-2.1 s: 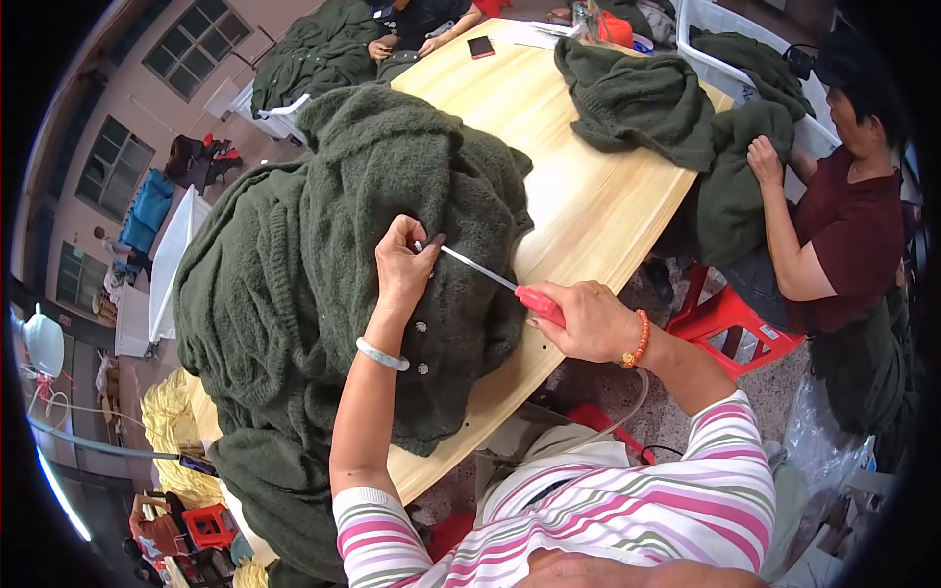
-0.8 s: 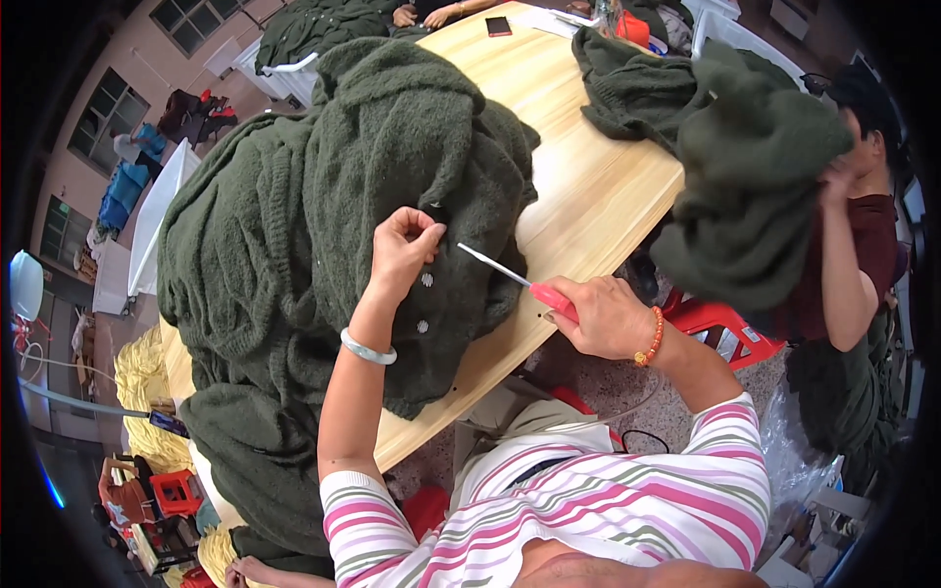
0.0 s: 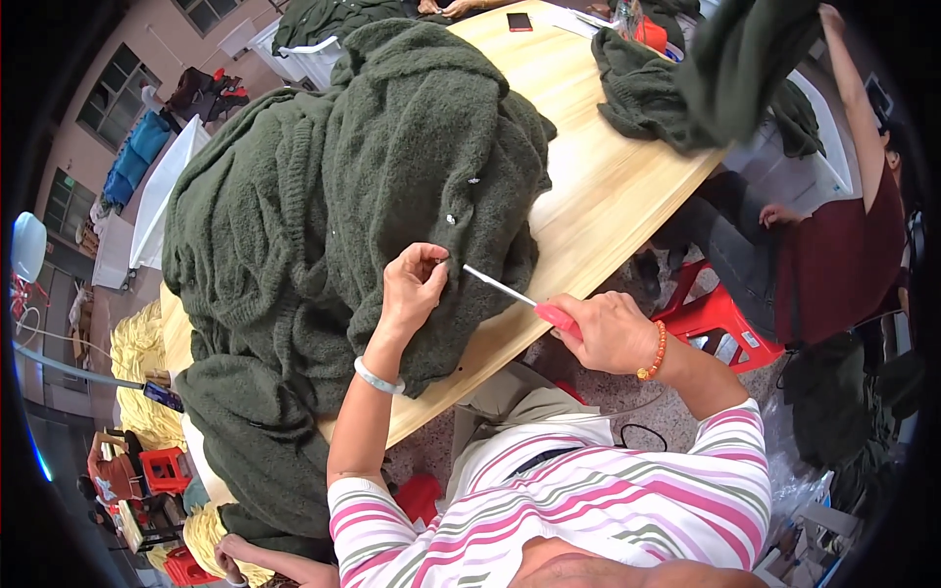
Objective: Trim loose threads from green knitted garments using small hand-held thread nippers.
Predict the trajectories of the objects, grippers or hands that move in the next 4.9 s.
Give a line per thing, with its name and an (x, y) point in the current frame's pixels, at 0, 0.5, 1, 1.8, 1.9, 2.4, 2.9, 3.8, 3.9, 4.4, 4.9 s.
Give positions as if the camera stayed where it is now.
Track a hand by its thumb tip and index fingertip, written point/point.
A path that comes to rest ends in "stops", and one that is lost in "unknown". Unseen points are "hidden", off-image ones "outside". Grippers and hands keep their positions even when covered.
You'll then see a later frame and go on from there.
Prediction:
red air blow gun with metal nozzle: (556, 316) (542, 333) (565, 298) (587, 276) (581, 293) (581, 314) (570, 301) (545, 338) (531, 330) (612, 106) (559, 222)
green knitted cardigan: (434, 198) (436, 199) (436, 194) (441, 192) (441, 192) (441, 192) (340, 204) (437, 182) (493, 124) (408, 106) (437, 237)
left hand: (445, 264)/(442, 257) (446, 270)/(451, 259) (465, 220)/(462, 211) (465, 227)/(455, 203) (457, 266)/(449, 243) (426, 322)/(397, 279) (147, 283)/(153, 263) (367, 155)/(415, 85) outside unknown
right hand: (560, 328)/(559, 308) (553, 338)/(551, 320) (570, 314)/(570, 294) (581, 291)/(578, 266) (578, 306)/(573, 282) (575, 329)/(570, 304) (571, 317)/(565, 291) (552, 353)/(543, 327) (537, 343)/(528, 314) (601, 123)/(597, 88) (552, 251)/(548, 219)

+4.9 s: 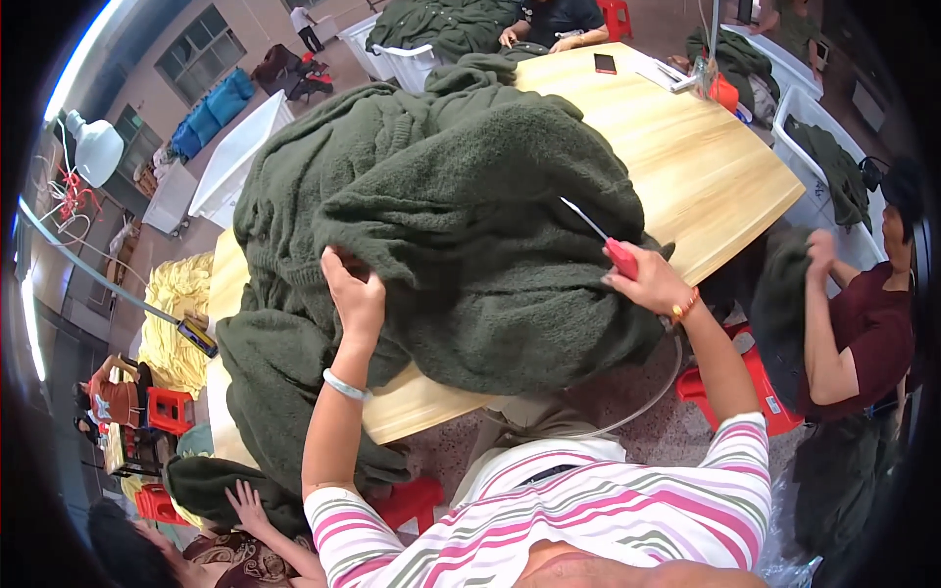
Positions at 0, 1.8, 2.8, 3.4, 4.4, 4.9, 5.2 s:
red air blow gun with metal nozzle: (619, 256) (681, 209) (614, 324) (609, 322) (605, 328) (570, 336) (601, 331)
green knitted cardigan: (507, 250) (543, 292) stops
left hand: (373, 260)/(347, 234) (400, 301)/(399, 297) (518, 264)/(517, 254) (518, 267)/(519, 259) (484, 281)/(476, 263) (487, 284)/(470, 287) (503, 282)/(500, 266)
right hand: (609, 281)/(610, 252) (675, 223)/(677, 204) (617, 342)/(619, 318) (611, 343)/(617, 322) (603, 346)/(602, 320) (579, 346)/(584, 327) (598, 348)/(596, 320)

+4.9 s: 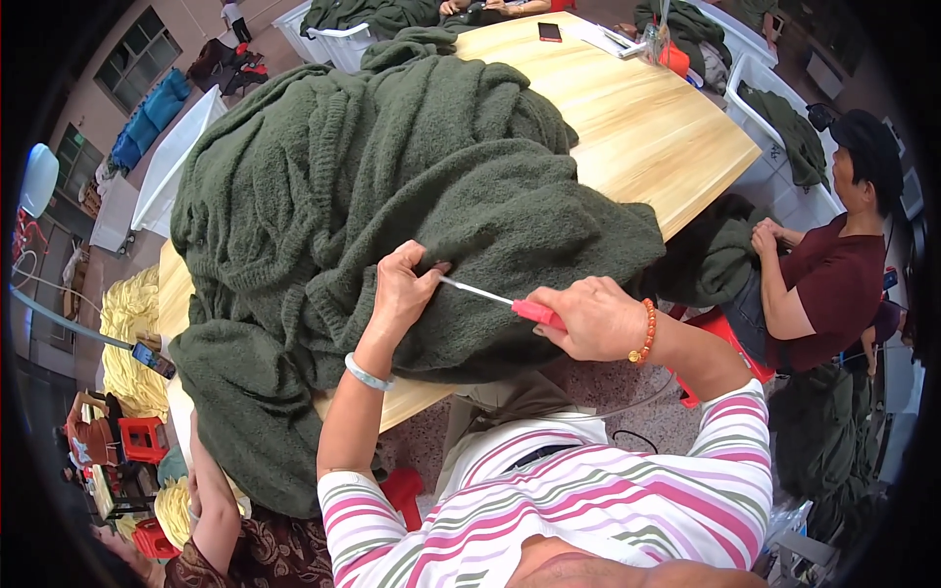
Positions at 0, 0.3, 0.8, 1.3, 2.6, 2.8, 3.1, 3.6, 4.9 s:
red air blow gun with metal nozzle: (535, 312) (568, 304) (580, 299) (539, 300) (545, 321) (555, 316) (539, 320) (501, 351) (523, 336)
green knitted cardigan: (500, 262) (502, 260) (507, 260) (515, 246) (501, 265) (498, 263) stops
left hand: (440, 264)/(422, 269) (457, 261)/(452, 245) (472, 244)/(470, 244) (451, 249)/(453, 252) (433, 272)/(435, 269) (411, 285)/(410, 274) (381, 296)/(375, 278) (390, 298)/(387, 298) (420, 274)/(418, 262)
right hand: (546, 322)/(549, 301) (567, 322)/(561, 293) (584, 320)/(583, 296) (556, 333)/(561, 313) (555, 338)/(553, 315) (558, 332)/(553, 306) (543, 337)/(535, 310) (518, 358)/(510, 338) (528, 356)/(517, 333)

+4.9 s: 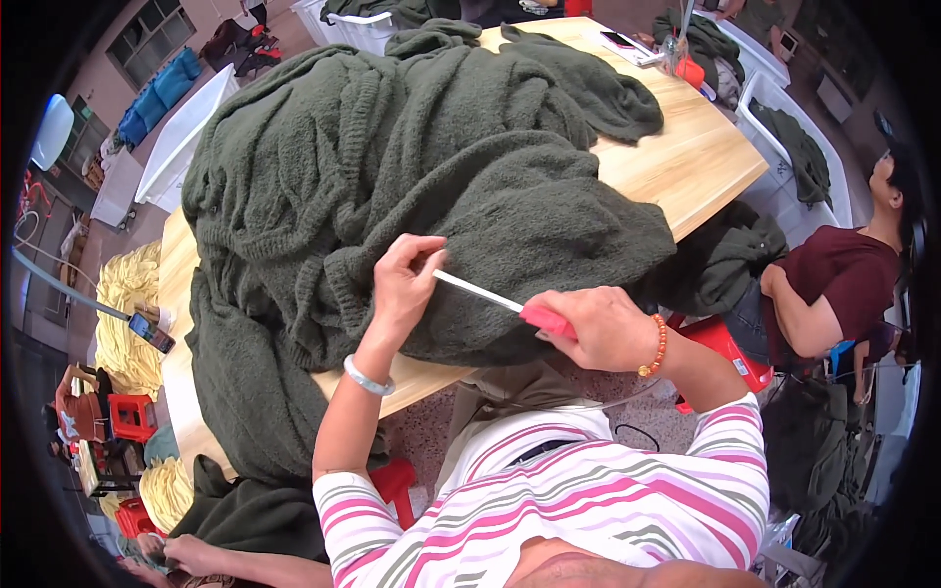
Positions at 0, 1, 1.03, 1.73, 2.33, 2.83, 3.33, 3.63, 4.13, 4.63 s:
red air blow gun with metal nozzle: (544, 318) (566, 339) (558, 344) (561, 324) (579, 298) (534, 335) (539, 351) (622, 239) (700, 105) (642, 176)
green knitted cardigan: (512, 247) (516, 251) (514, 249) (543, 238) (523, 243) (530, 246) (564, 235) (621, 265) (677, 139) (688, 138)
left hand: (441, 253)/(440, 241) (352, 290)/(314, 260) (358, 294)/(324, 265) (409, 216)/(409, 187) (417, 242)/(404, 209) (413, 251)/(404, 229) (484, 299)/(488, 267) (623, 358)/(643, 324) (584, 249)/(587, 208) (532, 191)/(550, 158)
right hand: (548, 337)/(538, 315) (573, 348)/(565, 325) (567, 355)/(557, 332) (573, 339)/(565, 320) (582, 312)/(570, 283) (552, 347)/(542, 329) (562, 358)/(547, 338) (666, 263)/(645, 229) (709, 116)/(710, 107) (635, 189)/(638, 184)

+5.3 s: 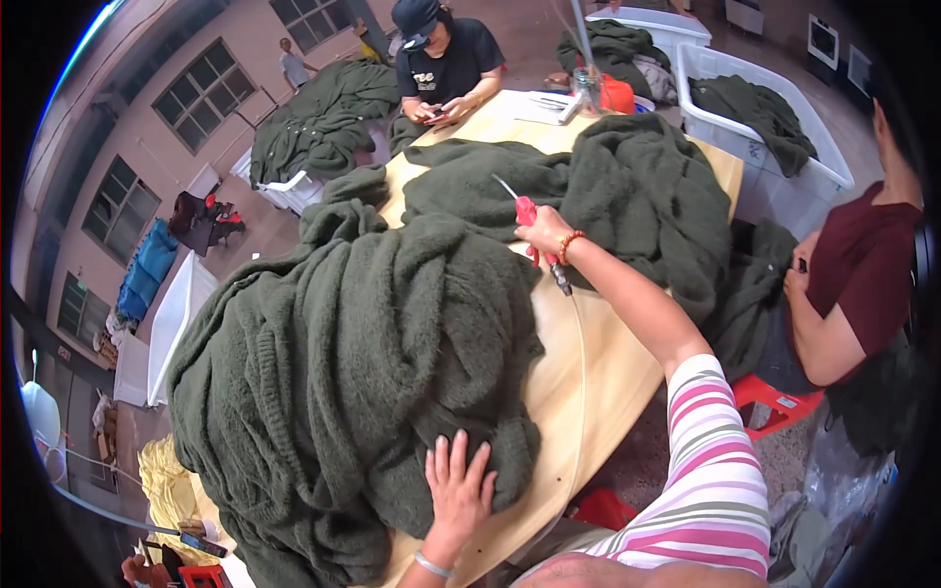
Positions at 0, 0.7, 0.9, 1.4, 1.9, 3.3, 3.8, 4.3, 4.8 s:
red air blow gun with metal nozzle: (526, 213) (529, 201) (490, 171) (145, 401) (503, 310) (559, 368) (562, 399) (510, 407) (490, 409)
green knitted cardigan: (482, 184) (479, 186) (452, 191) (347, 400) (351, 361) (382, 407) (422, 385) stops
left hand: (493, 476)/(486, 449) (501, 469)/(496, 445) (500, 465)/(494, 441) (397, 463)/(338, 433) (422, 455)/(369, 430) (362, 553)/(336, 521) (370, 369)/(349, 348) (389, 346)/(376, 337) (388, 348)/(386, 343)
right hand: (520, 231)/(524, 230) (521, 223)/(533, 221) (476, 195)/(487, 193) (178, 457)/(184, 426) (463, 338)/(472, 313) (542, 387)/(533, 373) (549, 424)/(536, 395) (502, 437)/(508, 402) (486, 438)/(496, 406)

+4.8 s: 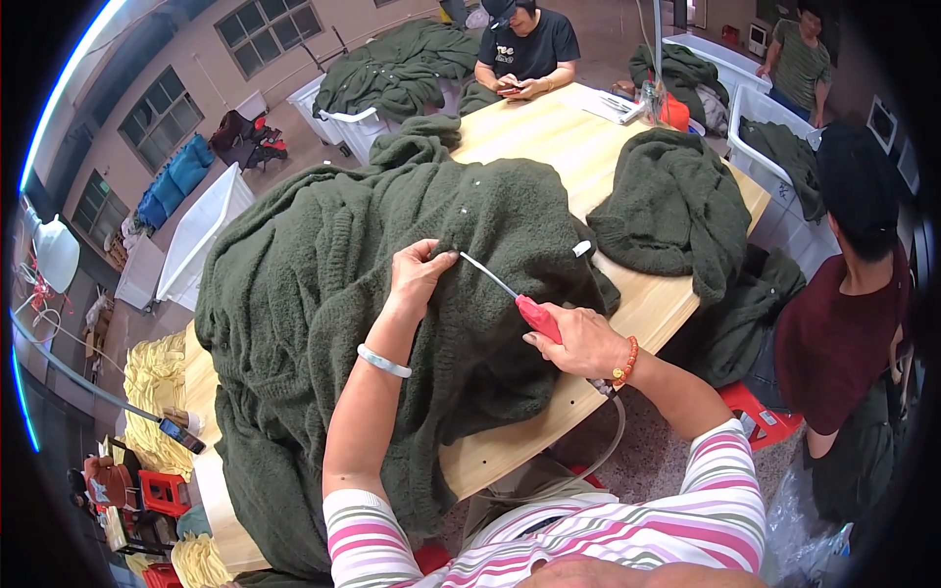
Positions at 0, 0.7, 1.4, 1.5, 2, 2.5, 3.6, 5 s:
red air blow gun with metal nozzle: (535, 316) (523, 306) (509, 304) (505, 315) (533, 280) (519, 276) (546, 259) (565, 249)
green knitted cardigan: (473, 291) (473, 294) (469, 294) (467, 293) (471, 282) (473, 279) (479, 272) (480, 271)
left hand: (455, 252)/(453, 248) (445, 260)/(446, 254) (442, 266)/(442, 262) (441, 266)/(440, 264) (445, 220)/(442, 217) (434, 228)/(434, 226) (469, 208)/(469, 205) (462, 221)/(455, 202)
right hand: (529, 338)/(539, 317) (521, 331)/(533, 312) (510, 332)/(523, 315) (511, 333)/(524, 315) (531, 304)/(544, 285) (521, 305)/(531, 292) (548, 280)/(557, 269) (562, 278)/(573, 269)

